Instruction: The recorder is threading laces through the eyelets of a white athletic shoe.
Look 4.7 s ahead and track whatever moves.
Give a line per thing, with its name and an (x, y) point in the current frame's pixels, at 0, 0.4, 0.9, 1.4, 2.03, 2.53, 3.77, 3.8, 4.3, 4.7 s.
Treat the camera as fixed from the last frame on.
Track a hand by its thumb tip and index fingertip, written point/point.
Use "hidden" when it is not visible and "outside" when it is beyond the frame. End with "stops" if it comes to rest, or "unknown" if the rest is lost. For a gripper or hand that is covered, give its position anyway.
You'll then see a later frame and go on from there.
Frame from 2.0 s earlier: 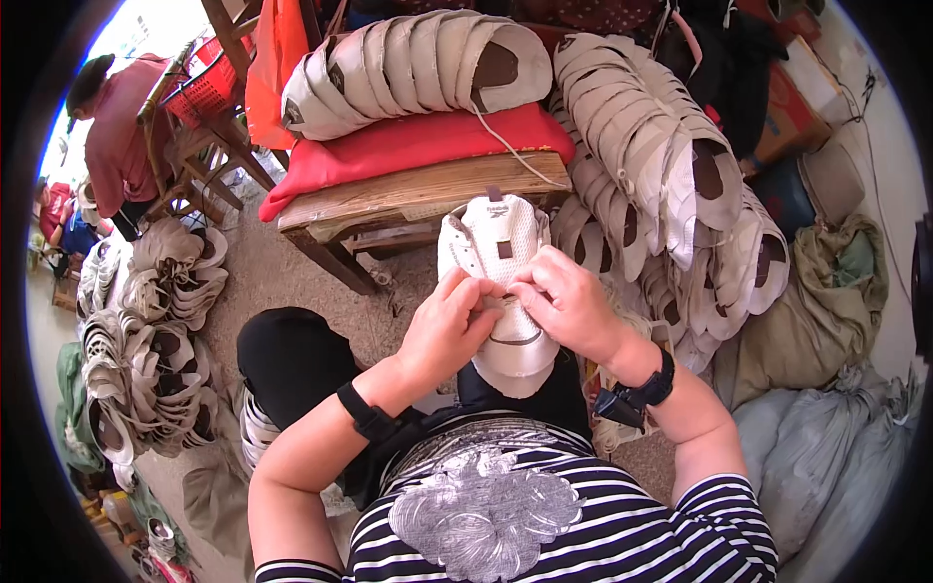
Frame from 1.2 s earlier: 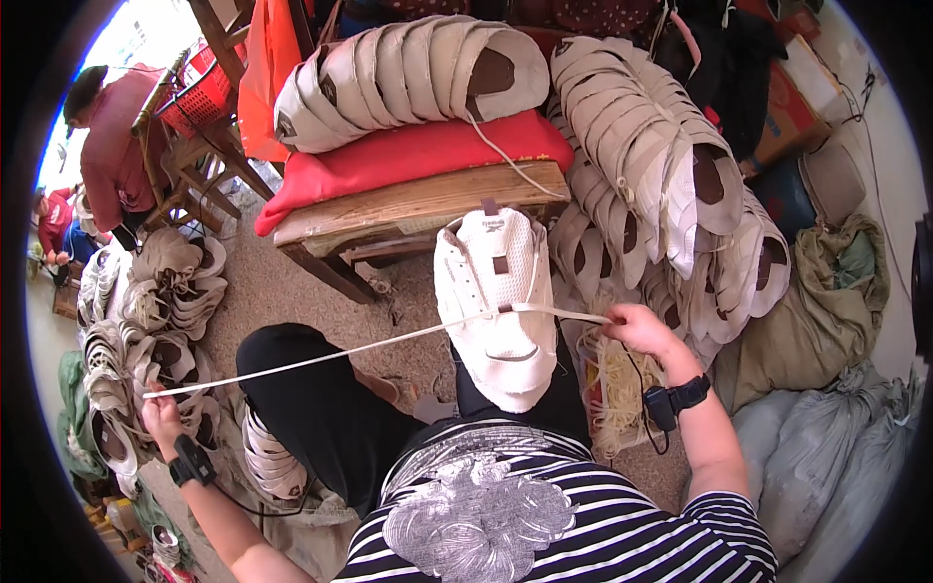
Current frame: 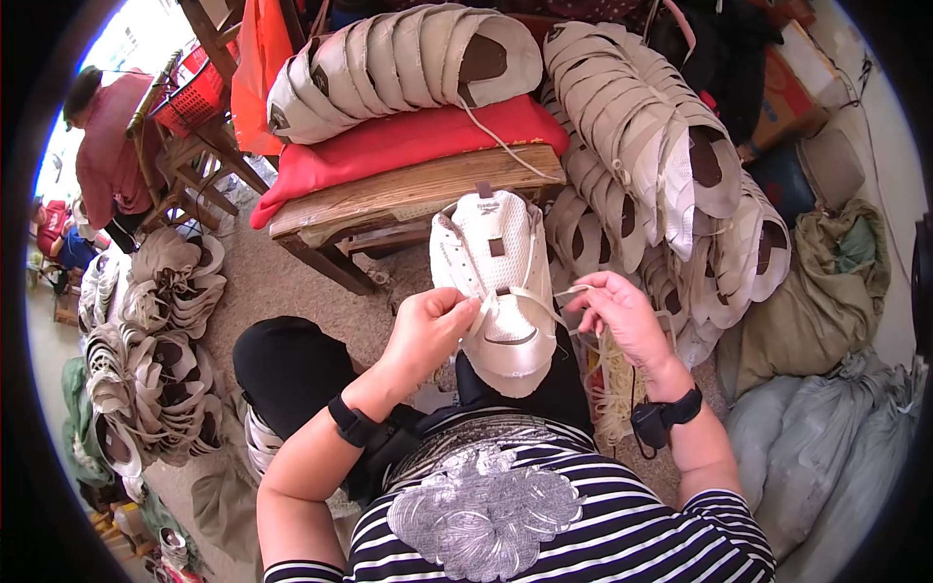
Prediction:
white shoelace: (513, 293) (510, 291) (505, 292) (509, 289) (516, 290) (516, 287) (519, 282) (521, 279) (497, 267) (507, 279)
left hand: (474, 299)/(467, 323) (471, 303)/(460, 305) (465, 308)/(468, 285) (483, 277)/(472, 280) (504, 256)/(512, 271) (511, 269)/(515, 286) (484, 263)/(489, 279) (485, 262)/(490, 277) (482, 259)/(488, 261) (453, 242)/(481, 241)
right hand: (588, 291)/(578, 287) (545, 294)/(538, 293) (543, 289)/(540, 283) (537, 300)/(546, 296) (544, 301)/(548, 295) (538, 295)/(541, 270) (522, 258)/(526, 262) (524, 252)/(526, 258) (496, 275)/(495, 266) (515, 178)/(501, 156)

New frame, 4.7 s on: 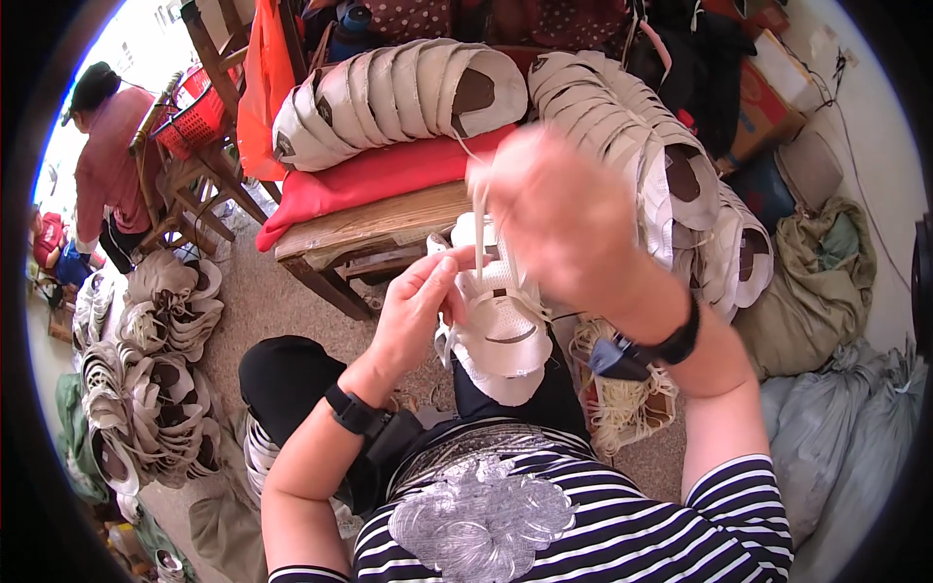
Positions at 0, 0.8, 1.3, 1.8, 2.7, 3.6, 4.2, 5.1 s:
white shoelace: (499, 286) (495, 288) (511, 276) (470, 278) (463, 283) (497, 300) stops
left hand: (447, 262)/(472, 261) (462, 186)/(496, 282) (527, 164)/(572, 224) (376, 175)/(443, 182) (212, 239)/(227, 225) (235, 285)/(248, 278) (458, 306)/(453, 314) (445, 299)/(454, 276)
right hand: (501, 199)/(489, 181) (530, 278)/(533, 274) (511, 303)/(517, 293) (512, 308)/(518, 297) (552, 200)/(538, 198) (717, 265)/(710, 256) (544, 287)/(540, 283) (532, 287)/(520, 265)

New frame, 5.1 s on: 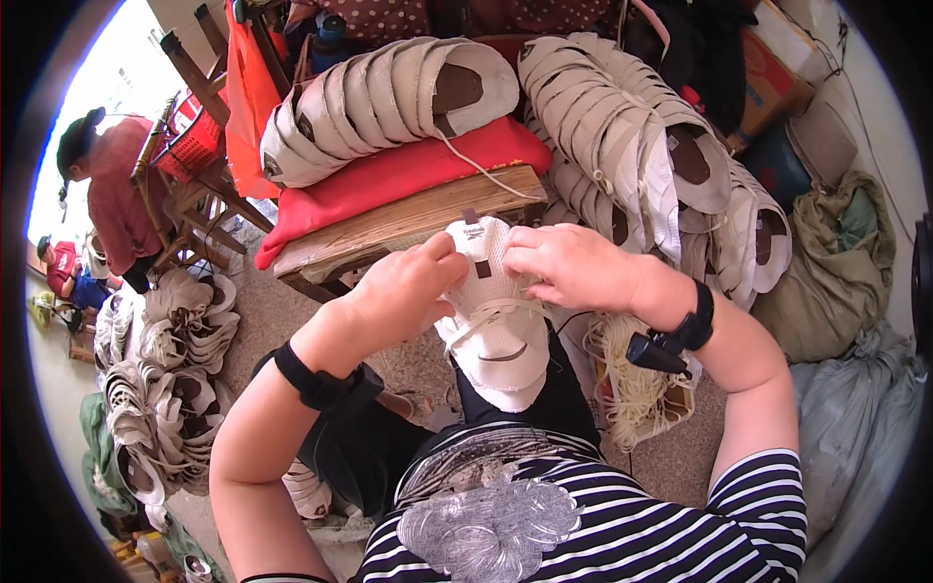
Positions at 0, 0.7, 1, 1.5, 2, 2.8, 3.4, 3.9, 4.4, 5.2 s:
white shoelace: (491, 308) (492, 304) (494, 300) (493, 300) (491, 295) (498, 300) (500, 252) (503, 253) (491, 268) (477, 286)
left hand: (443, 306)/(451, 282) (466, 302)/(455, 300) (474, 277)/(468, 289) (463, 251)/(474, 258) (484, 239)/(496, 237) (455, 329)/(464, 307) (476, 304)/(455, 317) (467, 305)/(450, 319) (513, 290)/(519, 254) (416, 232)/(451, 246)
right hand: (534, 289)/(518, 268) (510, 292)/(520, 284) (511, 284)/(520, 279) (526, 295)/(531, 286) (477, 188)/(464, 207) unknown

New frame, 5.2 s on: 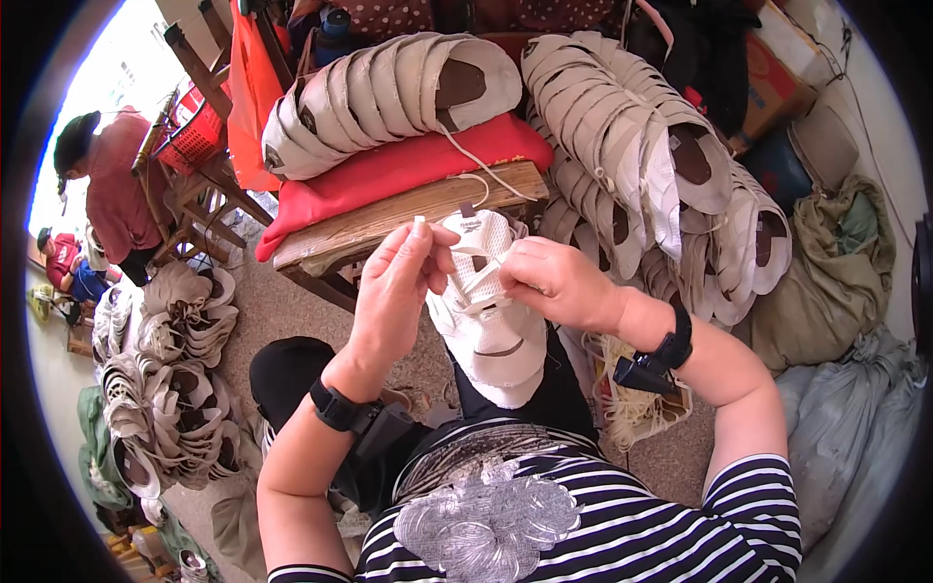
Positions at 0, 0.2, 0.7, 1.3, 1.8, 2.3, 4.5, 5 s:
left hand: (418, 225)/(453, 239) (434, 235)/(469, 250) (380, 232)/(407, 247) (480, 308)/(479, 293) (462, 302)/(449, 307) (462, 304)/(453, 301) (477, 313)/(466, 307) (462, 313)/(453, 310)
right hand: (513, 295)/(513, 286) (511, 291)/(507, 277) (529, 294)/(527, 281) (507, 264)/(511, 250) (503, 276)/(511, 262) (530, 258)/(534, 247) (510, 297)/(517, 287) (512, 297)/(524, 294)

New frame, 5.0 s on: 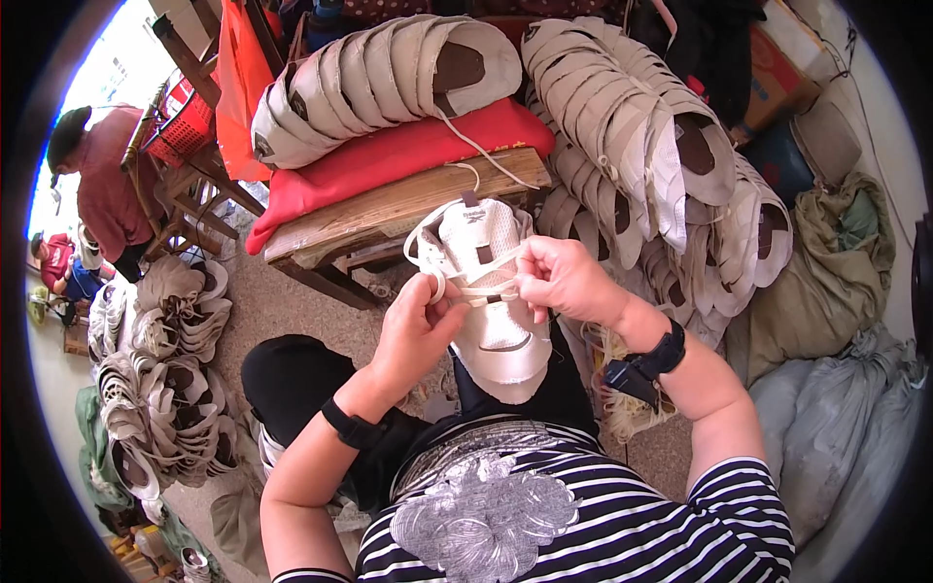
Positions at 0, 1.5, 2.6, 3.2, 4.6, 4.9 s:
left hand: (460, 306)/(450, 303) (173, 291)/(179, 272) (424, 290)/(431, 289) (438, 288)/(436, 294) (451, 281)/(444, 258) (455, 281)/(444, 275)
right hand: (513, 289)/(524, 286) (626, 283)/(619, 287) (532, 269)/(535, 264) (530, 265)/(524, 261) (510, 257)/(520, 256) (512, 254)/(520, 252)

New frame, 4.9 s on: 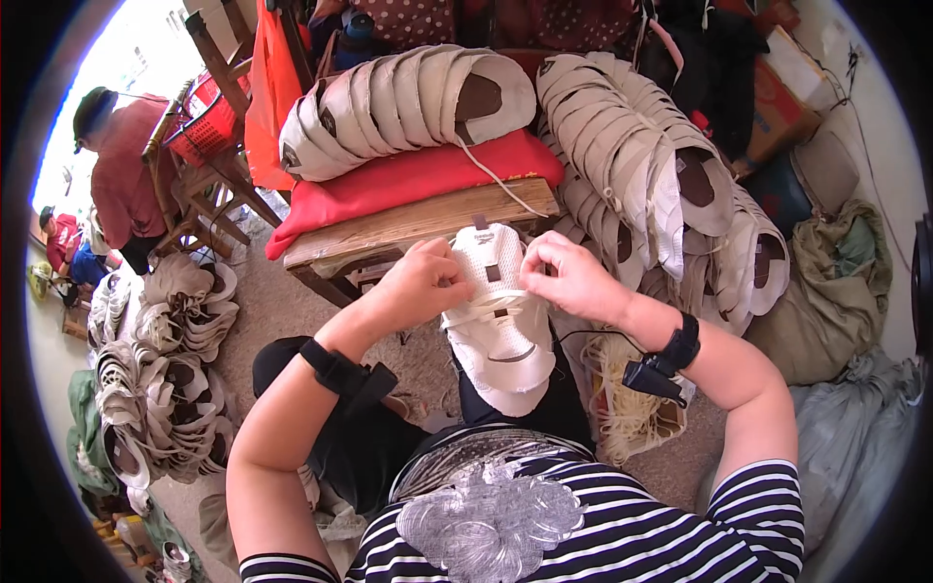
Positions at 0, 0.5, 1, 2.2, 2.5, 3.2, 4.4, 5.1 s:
white shoelace: (494, 300) (485, 299) (488, 296) (480, 306) (475, 306) (486, 305) (510, 272) (493, 288)
left hand: (466, 298)/(456, 291) (442, 240)/(454, 262) (451, 279)/(457, 282) (431, 280)/(437, 273) (434, 281)/(437, 272) (481, 283)/(473, 284) (440, 271)/(435, 267) (465, 307)/(460, 284)
right hand: (521, 275)/(528, 274) (518, 260)/(515, 253) (511, 268)/(508, 260) (480, 239)/(473, 226) (483, 276)/(478, 264) (449, 449)/(433, 439) (637, 206)/(650, 210) (532, 258)/(537, 242)

